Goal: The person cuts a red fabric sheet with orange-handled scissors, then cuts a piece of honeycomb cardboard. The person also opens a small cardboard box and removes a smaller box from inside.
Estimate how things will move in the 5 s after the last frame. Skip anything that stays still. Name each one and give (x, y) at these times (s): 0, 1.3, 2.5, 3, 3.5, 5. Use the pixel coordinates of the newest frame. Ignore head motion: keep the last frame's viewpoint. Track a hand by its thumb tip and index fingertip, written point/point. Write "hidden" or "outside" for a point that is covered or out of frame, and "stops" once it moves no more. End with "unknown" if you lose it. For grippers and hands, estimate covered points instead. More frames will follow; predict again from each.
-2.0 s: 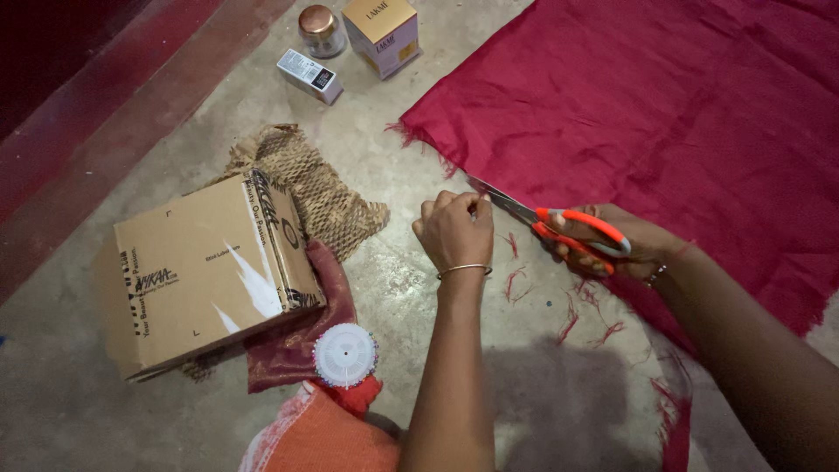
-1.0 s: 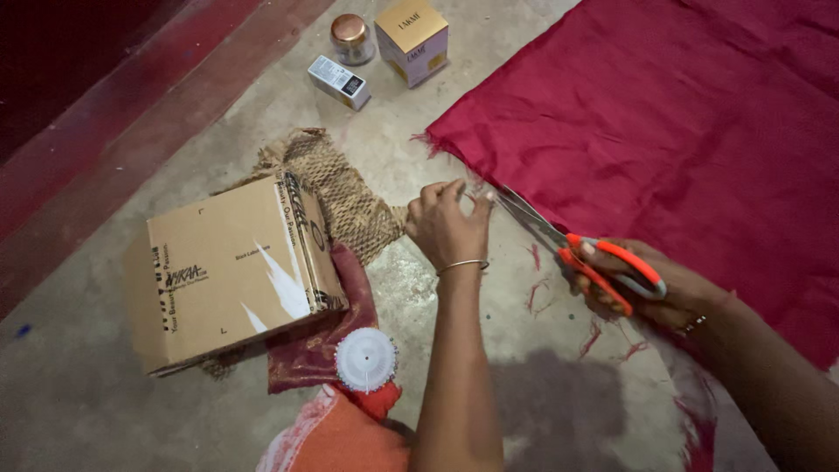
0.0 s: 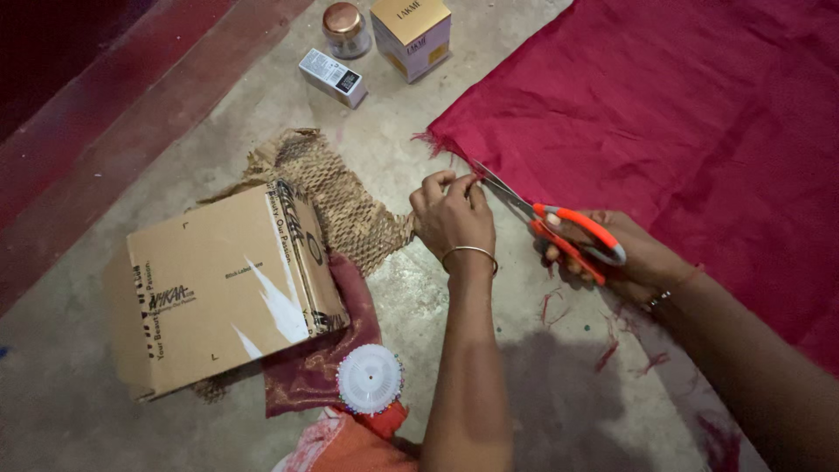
orange-handled scissors: (537, 216) (570, 220) (517, 197) (508, 175) (472, 160) (483, 193)
red fabric sheet: (701, 125) (712, 116) (697, 113) (689, 106) (674, 105) (697, 121)
left hand: (476, 187)/(474, 182) (476, 169)/(449, 153) (430, 164)/(419, 149) (439, 137)/(435, 136) (435, 139)/(428, 138) (422, 151)/(414, 145)
right hand: (560, 211)/(538, 231) (589, 226)/(574, 233) (525, 209)/(526, 214) (518, 174)/(509, 192) (478, 157)/(481, 177) (482, 199)/(490, 219)

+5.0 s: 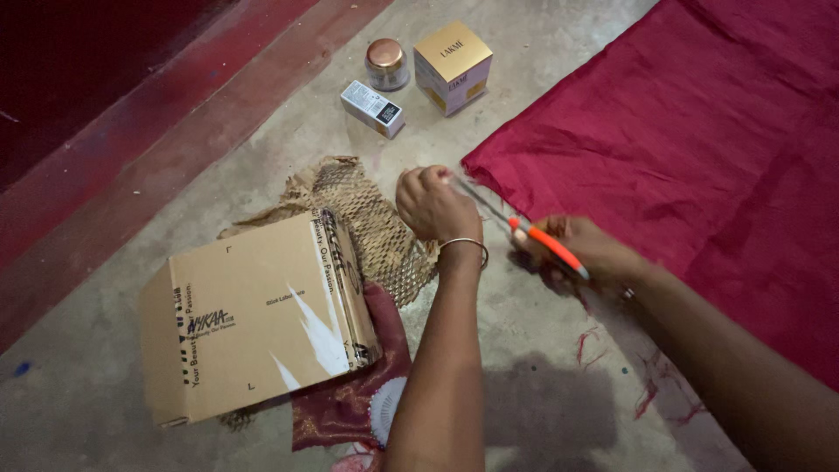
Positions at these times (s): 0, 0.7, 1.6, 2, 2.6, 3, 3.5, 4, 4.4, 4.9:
orange-handled scissors: (516, 227) (523, 224) (513, 219) (628, 313) outside outside outside outside outside outside
red fabric sheet: (724, 155) (724, 155) (724, 155) (724, 155) (724, 155) (724, 155) (689, 180) (667, 189) (674, 280) (612, 272)
left hand: (451, 179)/(444, 173) (464, 184)/(458, 182) (455, 180)/(449, 180) (479, 217)/(456, 178) (574, 289)/(535, 241) outside (678, 331)/(698, 292) (646, 321)/(623, 261) (772, 392)/(700, 365) (642, 328)/(620, 272)
right hand: (517, 233)/(522, 253) (528, 227)/(532, 249) (512, 229)/(517, 246) (638, 339)/(630, 308) outside outside outside outside outside outside

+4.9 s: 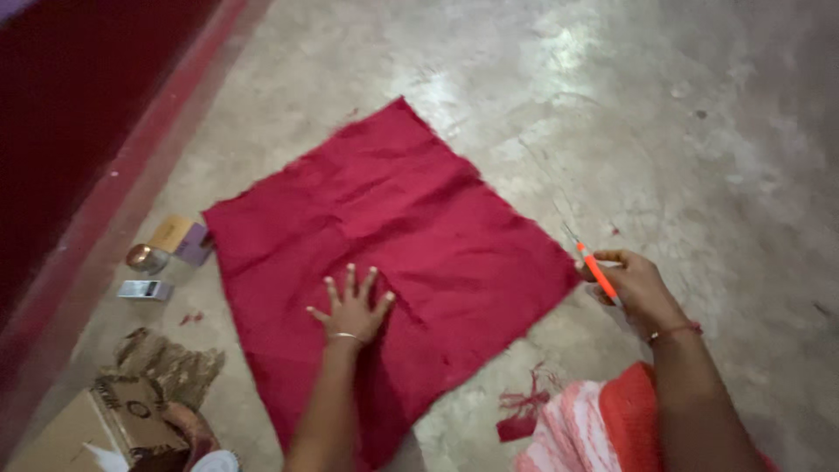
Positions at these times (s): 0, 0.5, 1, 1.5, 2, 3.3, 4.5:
orange-handled scissors: (583, 252) (627, 300) (596, 286) (590, 285) (584, 281) (578, 282) (568, 270)
red fabric sheet: (380, 269) (346, 258) (354, 246) stops
left hand: (394, 296)/(370, 269) (530, 283)/(530, 259) (529, 275)/(523, 239) (529, 276)/(526, 242) (529, 276)/(526, 240) (533, 286)/(530, 251) (535, 289)/(534, 254)
right hand: (585, 266)/(587, 258) (653, 310)/(633, 309) (612, 302)/(605, 304) (599, 299)/(593, 302) (585, 294)/(589, 296) (576, 295)/(586, 294) (565, 277)/(574, 285)

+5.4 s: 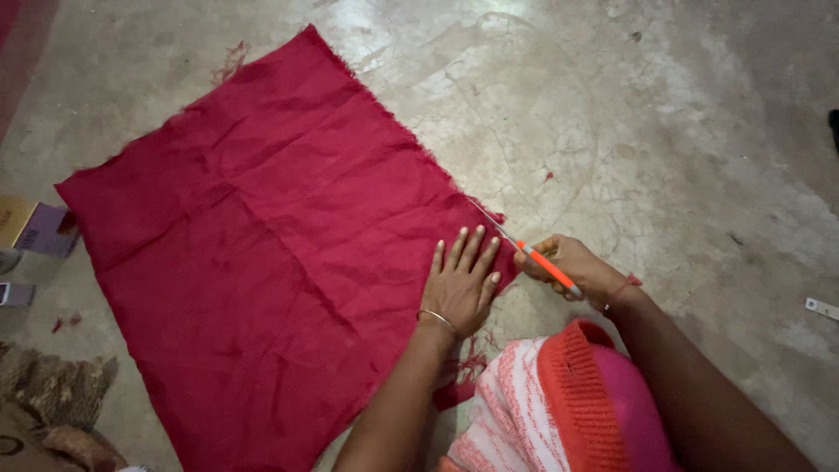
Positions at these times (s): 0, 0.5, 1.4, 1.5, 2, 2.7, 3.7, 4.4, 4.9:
orange-handled scissors: (522, 245) (523, 251) (520, 251) (519, 250) (511, 252) (519, 245) (512, 233) (501, 222) (499, 221)
red fabric sheet: (282, 244) (283, 249) (280, 252) (284, 251) (292, 263) (293, 253) (293, 251) stops
left hand: (497, 275)/(494, 235) (465, 244)/(446, 209) (461, 247)/(427, 210) (462, 249)/(428, 213) (419, 212)/(383, 179) (410, 206)/(374, 176) stops
right hand: (514, 253)/(527, 272) (518, 264)/(531, 268) (516, 260)/(530, 267) (517, 256)/(527, 267) (506, 261)/(521, 268) (512, 256)/(527, 265) (509, 239)/(522, 253) (496, 227)/(520, 251) (496, 227)/(508, 246)

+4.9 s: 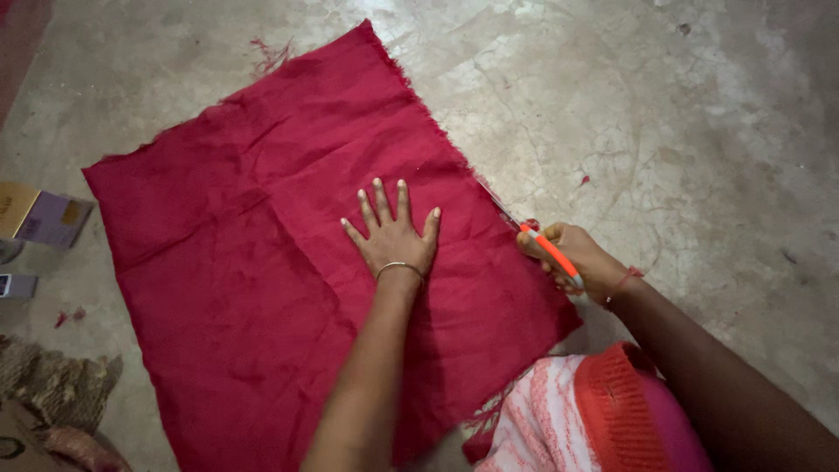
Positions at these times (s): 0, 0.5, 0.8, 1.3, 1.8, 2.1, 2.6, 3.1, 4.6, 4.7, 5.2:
orange-handled scissors: (526, 228) (509, 226) (512, 227) (498, 209) (490, 191) (487, 191) (477, 178) (463, 166) (458, 151) (456, 147) (451, 139)
red fabric sheet: (321, 249) (316, 256) (317, 254) (317, 253) (320, 251) (320, 249) (322, 248) (325, 249) (327, 235) stops
left hand: (436, 211)/(399, 181) (452, 202)/(434, 161) (452, 199)/(433, 159) (453, 200)/(435, 159) (454, 197)/(434, 155) (454, 197)/(434, 156) (456, 195)/(435, 154) (456, 197)/(434, 156) (425, 138)/(406, 102) stops
right hand: (522, 235)/(534, 255) (501, 233)/(521, 249) (503, 234)/(521, 246) (487, 214)/(509, 238) (481, 195)/(496, 224) (478, 195)/(496, 223) (465, 183)/(488, 212) (451, 169)/(475, 194) (449, 155)/(468, 181) (449, 155)/(472, 179) (441, 143)/(470, 170)

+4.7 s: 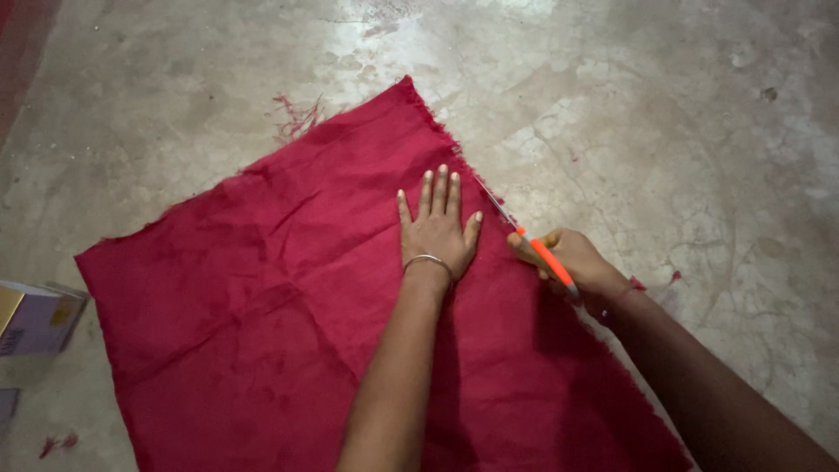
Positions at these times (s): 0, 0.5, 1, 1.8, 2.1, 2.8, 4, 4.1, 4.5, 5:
orange-handled scissors: (522, 232) (515, 221) (508, 215) (493, 196) (485, 197) (481, 184) (461, 154) (458, 151) (457, 144) (450, 133)
red fabric sheet: (359, 328) (361, 326) (367, 323) (363, 309) (365, 316) (360, 311) (357, 305) stops
left hand: (477, 214)/(453, 173) (478, 213)/(455, 172) (473, 205)/(455, 164) (456, 181)/(441, 144) (450, 172)/(441, 154) (449, 169)/(427, 132) stops
right hand: (513, 240)/(542, 271) (504, 227)/(538, 257) (495, 220)/(529, 250) (476, 205)/(507, 234) (469, 206)/(507, 235) (464, 190)/(498, 220) (445, 162)/(484, 196) (445, 157)/(481, 192) (447, 150)/(472, 182) (435, 139)/(466, 170)

